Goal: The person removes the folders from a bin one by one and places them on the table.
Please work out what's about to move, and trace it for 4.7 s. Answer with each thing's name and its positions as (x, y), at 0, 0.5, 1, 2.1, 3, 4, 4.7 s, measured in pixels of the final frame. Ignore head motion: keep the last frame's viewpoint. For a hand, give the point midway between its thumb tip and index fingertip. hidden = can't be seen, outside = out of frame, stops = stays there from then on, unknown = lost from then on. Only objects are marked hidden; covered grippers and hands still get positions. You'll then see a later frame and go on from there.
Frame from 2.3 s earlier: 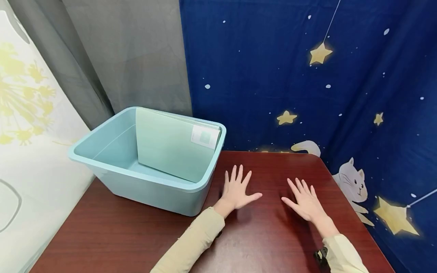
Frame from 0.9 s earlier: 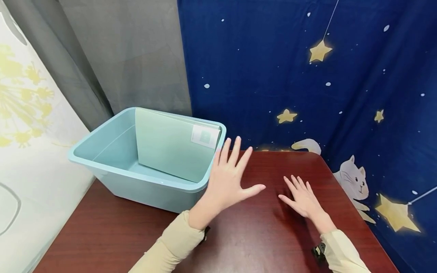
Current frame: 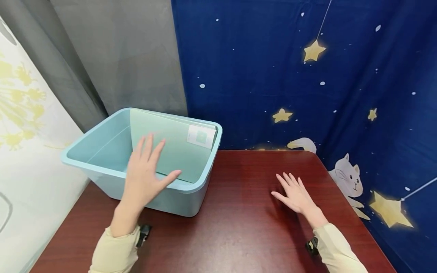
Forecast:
left hand: (167, 155) (122, 156) (92, 153) (80, 152) stops
right hand: (271, 184) (271, 184) (271, 185) (264, 180) (255, 163) (223, 137) (209, 133)

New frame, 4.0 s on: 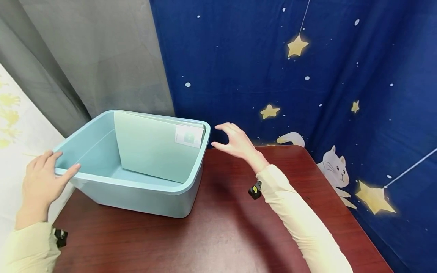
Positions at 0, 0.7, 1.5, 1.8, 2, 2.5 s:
pale green folder with white label: (157, 147) (157, 147) (155, 148) (152, 149) (151, 148) (152, 135)
right hand: (210, 136) (196, 132) (185, 139) (183, 137) (181, 134) (181, 119)

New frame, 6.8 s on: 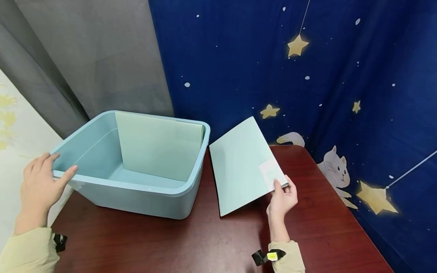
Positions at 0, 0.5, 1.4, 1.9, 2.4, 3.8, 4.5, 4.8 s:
pale green folder with white label: (244, 165) (240, 169) (233, 174) (233, 177) (231, 179) stops
right hand: (277, 178) (270, 181) (260, 185) (261, 189) (260, 192) (247, 159) (222, 131) (212, 126)

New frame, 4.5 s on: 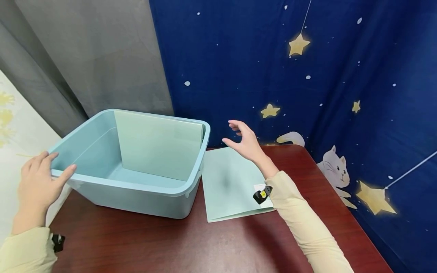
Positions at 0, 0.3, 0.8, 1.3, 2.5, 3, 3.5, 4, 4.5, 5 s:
right hand: (222, 131) (212, 125) (201, 123) (197, 125) (192, 127) (187, 128) (185, 132) (183, 127) (184, 124) (189, 117)

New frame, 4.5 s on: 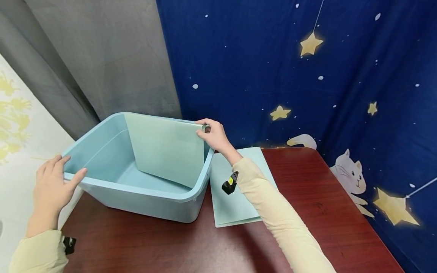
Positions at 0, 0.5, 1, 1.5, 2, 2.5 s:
plain pale green folder: (166, 150) (167, 144) (173, 129) (172, 118) (181, 103) (199, 90)
right hand: (192, 127) (197, 120) (206, 108) (216, 102) (233, 97) (260, 95)

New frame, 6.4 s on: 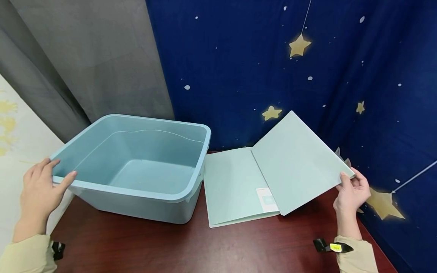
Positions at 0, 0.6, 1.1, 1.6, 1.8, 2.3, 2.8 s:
plain pale green folder: (298, 164) (301, 166) (300, 169) (299, 172) (299, 173) (298, 175) (298, 177)
right hand: (343, 170) (347, 175) (344, 179) (341, 182) (340, 184) (339, 188) (338, 190)

